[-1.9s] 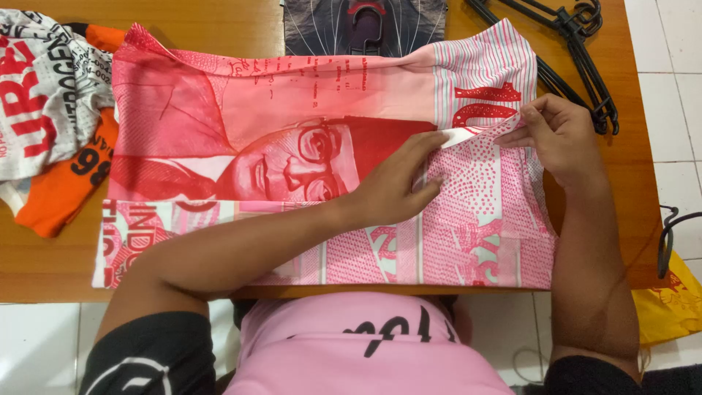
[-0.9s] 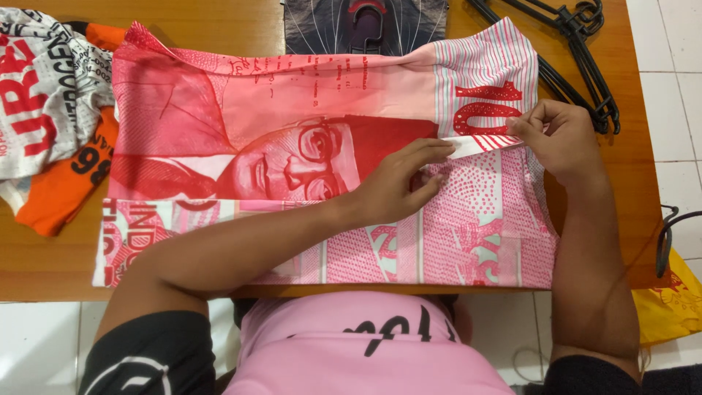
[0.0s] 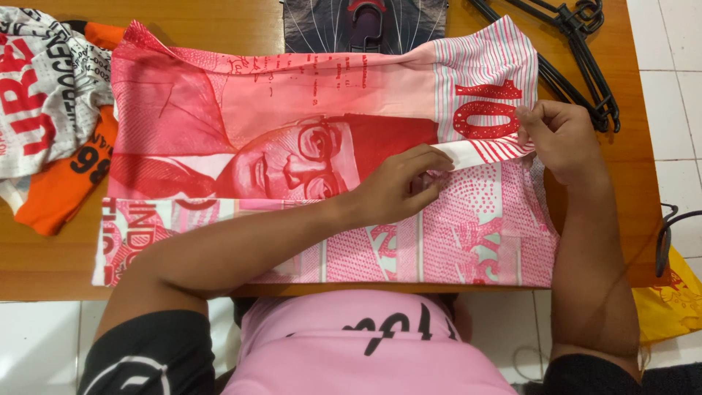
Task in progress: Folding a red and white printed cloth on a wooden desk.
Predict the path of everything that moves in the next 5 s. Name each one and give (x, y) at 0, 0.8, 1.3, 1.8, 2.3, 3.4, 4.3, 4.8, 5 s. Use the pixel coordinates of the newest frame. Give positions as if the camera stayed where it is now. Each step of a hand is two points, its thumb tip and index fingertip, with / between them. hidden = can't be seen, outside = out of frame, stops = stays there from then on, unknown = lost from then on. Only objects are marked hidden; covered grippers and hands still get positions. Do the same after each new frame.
left hand: (441, 187)/(451, 169) (443, 197)/(450, 187) (449, 227)/(459, 217) (436, 277)/(438, 268) (431, 285)/(447, 279) (436, 194)/(437, 183) (431, 194)/(436, 176) (429, 192)/(450, 175) (443, 224)/(482, 206)
right hand: (522, 110)/(523, 135) (526, 160)/(535, 185) (540, 179)/(537, 196) (598, 243)/(586, 248) (620, 247)/(610, 251) (533, 163)/(543, 189) (548, 160)/(553, 190) stops

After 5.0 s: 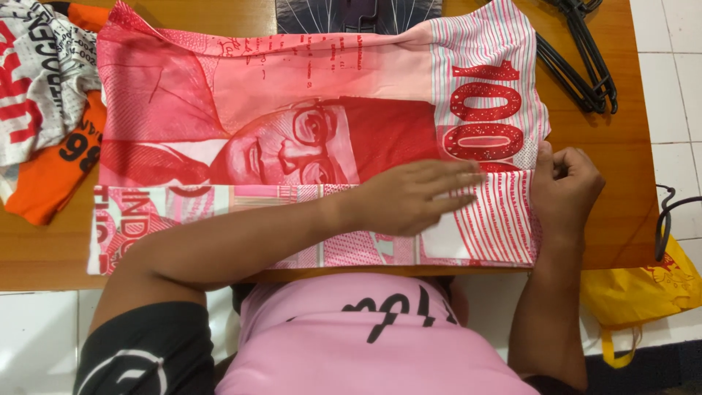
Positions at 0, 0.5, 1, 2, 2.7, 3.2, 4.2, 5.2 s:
left hand: (438, 212)/(478, 194) (437, 247)/(474, 223) (425, 263)/(475, 221) (425, 268)/(474, 223) (439, 261)/(480, 210) (449, 251)/(479, 195) (449, 234)/(478, 199) (441, 249)/(476, 197)
right hand: (544, 145)/(552, 176) (527, 150)/(539, 175) (526, 151)/(534, 166) (493, 174)/(518, 144) (483, 186)/(503, 151) (477, 192)/(498, 150) (485, 176)/(496, 148) (518, 163)/(501, 147)

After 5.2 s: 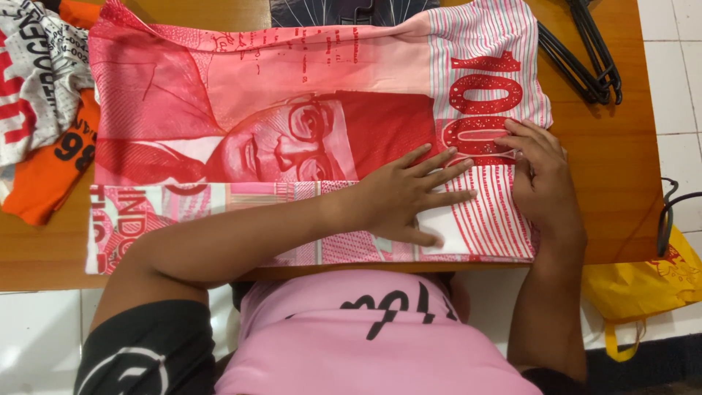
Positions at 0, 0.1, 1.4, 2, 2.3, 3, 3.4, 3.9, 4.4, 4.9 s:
right hand: (518, 157)/(501, 140) (502, 159)/(501, 140) (528, 167)/(501, 140) (501, 160)/(500, 142) (524, 165)/(501, 141) (503, 160)/(500, 141) (521, 163)/(501, 141) (492, 169)/(500, 141) (502, 161)/(500, 141) (499, 163)/(501, 141)

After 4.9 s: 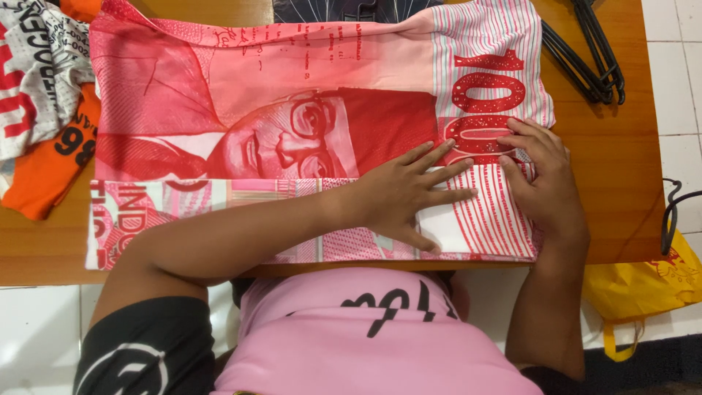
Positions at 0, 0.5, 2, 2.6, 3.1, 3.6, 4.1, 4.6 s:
left hand: (435, 252)/(477, 190) (436, 253)/(477, 191) (435, 254)/(474, 191) (415, 270)/(467, 193) (348, 268)/(354, 178) (219, 231)/(198, 160) (172, 206)/(155, 166) (323, 163)/(319, 121)
right hand: (501, 161)/(503, 139) (494, 168)/(502, 139) (516, 156)/(503, 138) (512, 158)/(503, 140) (511, 159)/(504, 142) (510, 158)/(503, 142) (504, 172)/(501, 146) (430, 118)/(436, 80)

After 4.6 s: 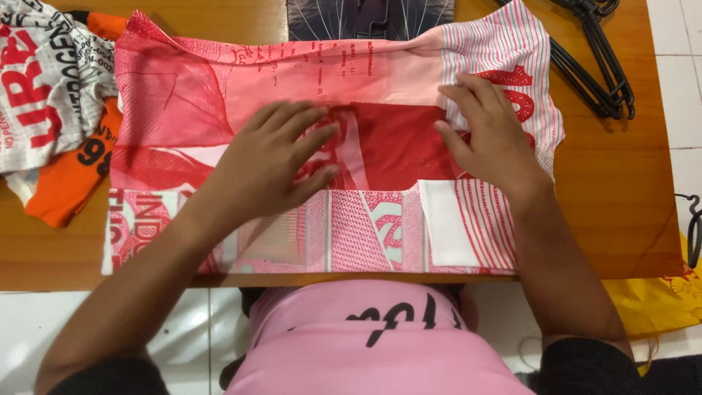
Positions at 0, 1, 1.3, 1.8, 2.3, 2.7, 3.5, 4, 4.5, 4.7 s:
red and white banknote-print shirt: (333, 156) (331, 158) (331, 166) (330, 174) stops
left hand: (336, 169)/(333, 130) (333, 106)/(327, 72) (336, 142)/(347, 112) (348, 153)/(367, 138) (356, 155)/(326, 145) (347, 144)/(321, 138) (337, 136)/(317, 131) (332, 127)/(310, 127) (331, 128)/(311, 125) (328, 131)/(305, 125)
right hand: (440, 127)/(445, 91) (435, 121)/(443, 80) (410, 138)/(416, 98) (396, 157)/(403, 140) (427, 137)/(432, 127) (474, 105)/(474, 88) (487, 114)/(496, 104) (528, 87)/(537, 82) (533, 84)/(540, 72) (527, 84)/(537, 74)

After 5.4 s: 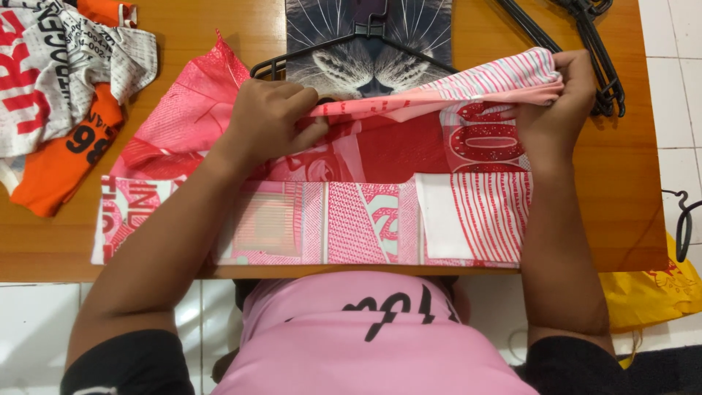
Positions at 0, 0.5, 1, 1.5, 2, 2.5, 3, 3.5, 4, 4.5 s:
red and white banknote-print shirt: (327, 166) (326, 163) (329, 159) (329, 156) (328, 154) (327, 151) (326, 149) stops
left hand: (321, 122)/(300, 113) (306, 100)/(291, 98) (263, 81)/(258, 74) (244, 66)/(239, 59) (233, 55)/(225, 46) (210, 47)/(212, 35) (194, 38)/(193, 24) (162, 23)/(160, 18) (163, 8)/(142, 6) outside
right hand: (539, 72)/(545, 77) (558, 72)/(563, 71) (560, 71)/(565, 72) (552, 75)/(555, 77) (533, 71)/(542, 64) (526, 73)/(542, 67) (544, 61)/(531, 58) (531, 68)/(552, 46) (516, 99)/(527, 60) (512, 96)/(532, 53)

